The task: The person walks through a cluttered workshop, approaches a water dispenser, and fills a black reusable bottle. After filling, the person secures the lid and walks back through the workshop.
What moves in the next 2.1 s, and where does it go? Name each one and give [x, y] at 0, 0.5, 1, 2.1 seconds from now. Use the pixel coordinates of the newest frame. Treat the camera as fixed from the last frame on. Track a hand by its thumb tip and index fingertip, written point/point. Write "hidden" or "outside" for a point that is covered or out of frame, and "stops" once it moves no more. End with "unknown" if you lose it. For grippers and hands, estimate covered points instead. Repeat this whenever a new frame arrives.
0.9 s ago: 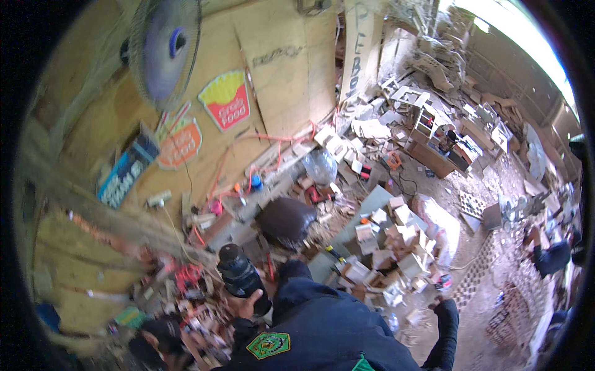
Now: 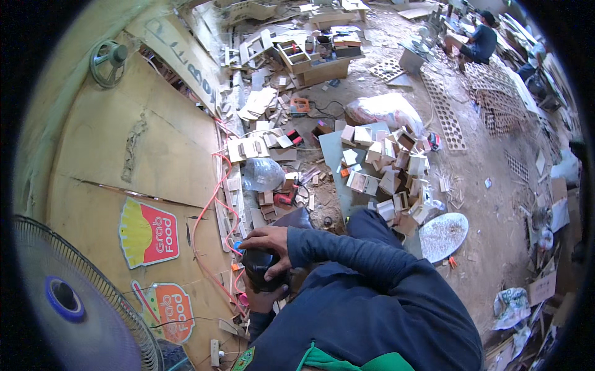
black reusable water bottle: [263, 269] [274, 240] [310, 196] [359, 200]
left hand: [285, 288]/[251, 264] [290, 269]/[270, 236] [313, 224]/[306, 194] [312, 183]/[318, 169]
right hand: [266, 277]/[240, 245] [279, 251]/[269, 205] [314, 207]/[323, 162] [344, 204]/[361, 192]

